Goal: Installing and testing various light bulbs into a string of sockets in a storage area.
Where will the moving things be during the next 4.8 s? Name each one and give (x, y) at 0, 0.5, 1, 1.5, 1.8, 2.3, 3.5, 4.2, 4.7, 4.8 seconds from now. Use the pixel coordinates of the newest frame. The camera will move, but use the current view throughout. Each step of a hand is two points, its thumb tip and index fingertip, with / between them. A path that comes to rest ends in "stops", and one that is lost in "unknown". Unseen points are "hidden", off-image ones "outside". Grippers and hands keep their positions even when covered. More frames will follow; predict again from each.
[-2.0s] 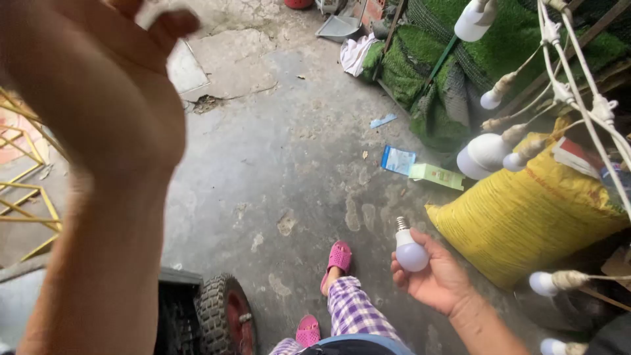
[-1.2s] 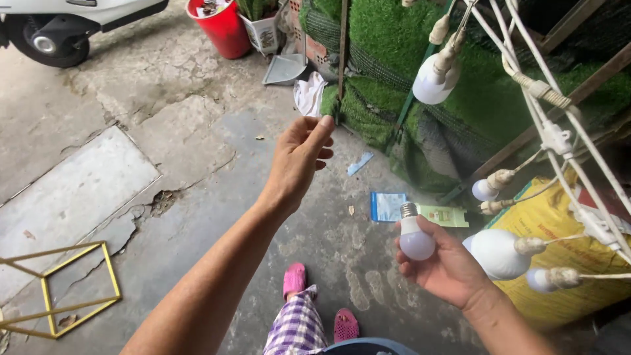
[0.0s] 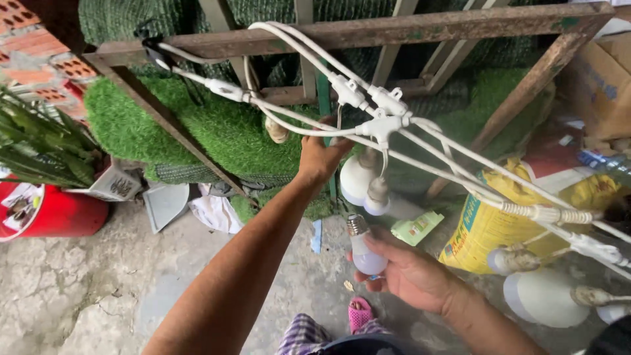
small white LED bulb: (367, 251) (328, 216) (308, 219) (298, 225) (291, 229) (311, 228) (266, 179) (314, 179) (337, 174) (337, 174)
white string of light sockets: (537, 212) (537, 212) (524, 209) (527, 211) (519, 206) (519, 209) (525, 209) outside outside outside
left hand: (353, 144)/(326, 120) (343, 164)/(341, 157) (323, 179)/(334, 182) (324, 177)/(321, 181) (307, 177)/(328, 181) (317, 180)/(326, 179) (302, 167)/(305, 144) (318, 169)/(303, 159) (367, 260)/(363, 256) (373, 271)/(371, 262)
right hand: (373, 238)/(359, 241) (346, 211)/(337, 211) (309, 216)/(330, 217) (295, 218)/(326, 220) (328, 214)/(294, 221) (349, 224)/(325, 226) (302, 284)/(298, 282) outside outside outside

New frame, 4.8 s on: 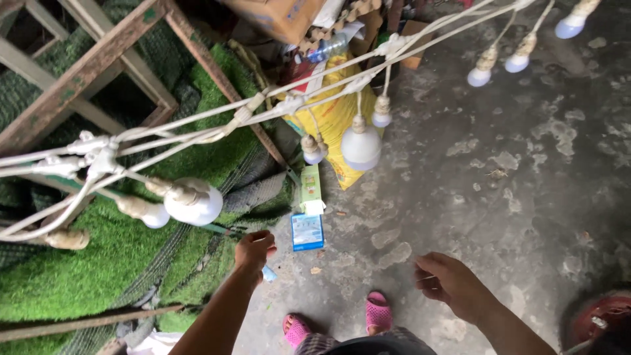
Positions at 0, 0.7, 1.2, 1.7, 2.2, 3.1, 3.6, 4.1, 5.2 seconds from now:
small white LED bulb: (382, 118) (382, 118) (382, 118) (382, 118) (384, 152) (430, 131) (431, 129) (428, 123) (423, 165)
white string of light sockets: (394, 46) (394, 46) (394, 46) (394, 46) (378, 68) (381, 40) (383, 41) (382, 46) (391, 43)
left hand: (272, 235)/(269, 232) (236, 224)/(226, 231) (332, 178)/(330, 176) (399, 124)/(374, 111) (387, 135)/(381, 127) (402, 108)/(411, 122) (401, 105)/(409, 120) (400, 106)/(408, 120) (320, 196)/(321, 199)
right hand: (423, 259)/(418, 270) (434, 249)/(445, 275) (478, 255)/(457, 261) (477, 249)/(462, 262) (430, 178)/(412, 191) (449, 118)/(438, 130) (420, 130)/(435, 117) (418, 134)/(430, 107) (419, 163)/(418, 159)

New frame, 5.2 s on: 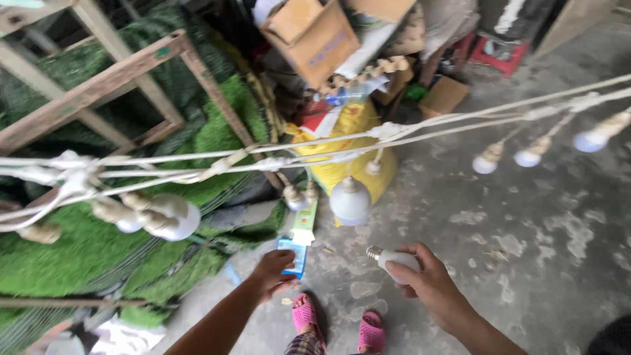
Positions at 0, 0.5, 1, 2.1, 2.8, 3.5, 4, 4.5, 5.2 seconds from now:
small white LED bulb: (398, 263) (285, 279) (149, 266) (123, 252) (132, 252) (146, 250) (146, 250) (124, 241) (124, 241)
white string of light sockets: (388, 132) (388, 132) (312, 135) (312, 140) (309, 134) (318, 142) (323, 151) (410, 141) (410, 141)
left hand: (293, 255)/(296, 255) (74, 242)/(52, 256) (27, 245)/(29, 236) outside/(5, 255) outside outside/(4, 249) (2, 262)/(13, 247) (90, 281)/(93, 274) (311, 288)/(313, 283)
right hand: (392, 265)/(395, 254) (258, 283)/(261, 275) (72, 298)/(92, 274) outside/(39, 274) outside/(27, 282) (30, 264)/(6, 293) (70, 278)/(62, 300) (247, 309)/(239, 316) (407, 316)/(394, 317)

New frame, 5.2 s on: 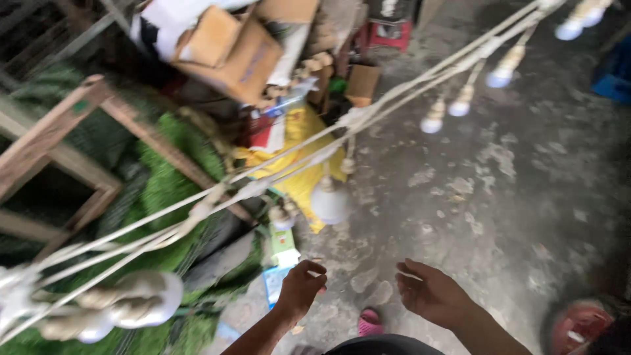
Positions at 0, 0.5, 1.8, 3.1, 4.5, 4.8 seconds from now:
small white LED bulb: (499, 77) (499, 77) (517, 84) (546, 81) (629, 61) outside
white string of light sockets: (355, 118) (355, 118) (495, 15) (484, 28) (499, 16) outside
left hand: (322, 279)/(321, 274) (431, 209)/(430, 205) (510, 57)/(508, 63) (529, 57)/(527, 73) (486, 74)/(472, 87) (522, 89)/(511, 104)
right hand: (410, 262)/(401, 268) (505, 264)/(492, 265) (580, 108)/(560, 114) (570, 66)/(546, 89) (623, 64)/(628, 54) outside

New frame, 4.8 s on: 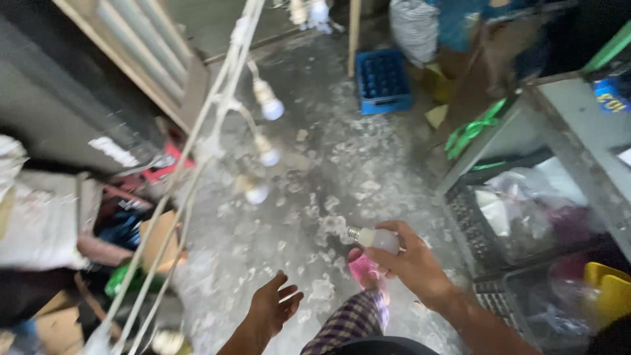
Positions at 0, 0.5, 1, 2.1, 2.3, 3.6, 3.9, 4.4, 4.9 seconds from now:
small white LED bulb: (380, 240) (394, 150) (379, 100) (326, 34) (327, 26) (324, 20) (327, 37) (328, 38) (330, 34)
white string of light sockets: (207, 148) (207, 148) (207, 148) (236, 50) (238, 40) (243, 24) (243, 38) (240, 48) (235, 49)
left hand: (278, 272)/(284, 280) (339, 190)/(341, 198) (326, 149)/(329, 156) (296, 37)/(300, 45) (295, 32)/(304, 38) (299, 20)/(303, 27) (300, 27)/(301, 36) (300, 27)/(299, 40) (304, 28)/(304, 37)
right hand: (371, 252)/(377, 229) (386, 166)/(393, 158) (391, 98)/(380, 120) (326, 48)/(328, 51) (328, 43)/(328, 39) (328, 19)/(324, 38) (330, 31)/(326, 53) (334, 32)/(326, 56) (335, 29)/(323, 52)

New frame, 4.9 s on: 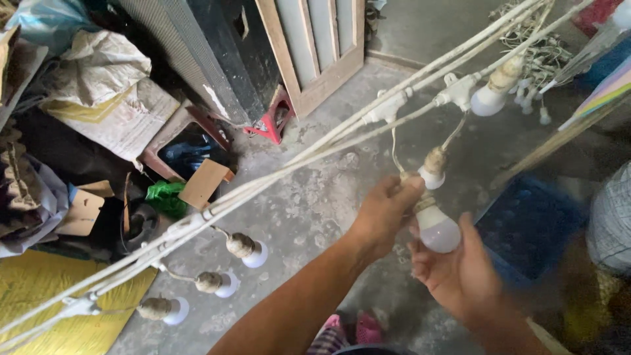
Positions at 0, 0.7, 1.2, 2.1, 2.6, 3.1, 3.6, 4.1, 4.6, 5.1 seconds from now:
small white LED bulb: (438, 231) (416, 232) (397, 194) (516, 125) stops
small white LED bulb: (431, 177) (431, 177) (431, 177) (549, 108) outside outside outside outside outside outside
white string of light sockets: (189, 227) (196, 238) (210, 244) (272, 212) (329, 160) (359, 158) (334, 167) (334, 179) (339, 170) (343, 173)
left hand: (417, 180)/(416, 177) (414, 188)/(412, 179) (408, 182)/(400, 169) (461, 176)/(423, 172) (540, 111)/(512, 125) (557, 91)/(544, 99) (531, 95)/(512, 103) (533, 94)/(512, 100) (542, 98)/(521, 104) (555, 116)/(513, 115)
right hand: (464, 216)/(421, 221) (433, 223)/(402, 238) (435, 218)/(423, 226) (511, 149)/(484, 133) (563, 106)/(546, 137) (573, 125)/(558, 154) (555, 132)/(530, 138) (568, 106)/(545, 145) (548, 155)/(537, 132) (576, 159)/(562, 143)

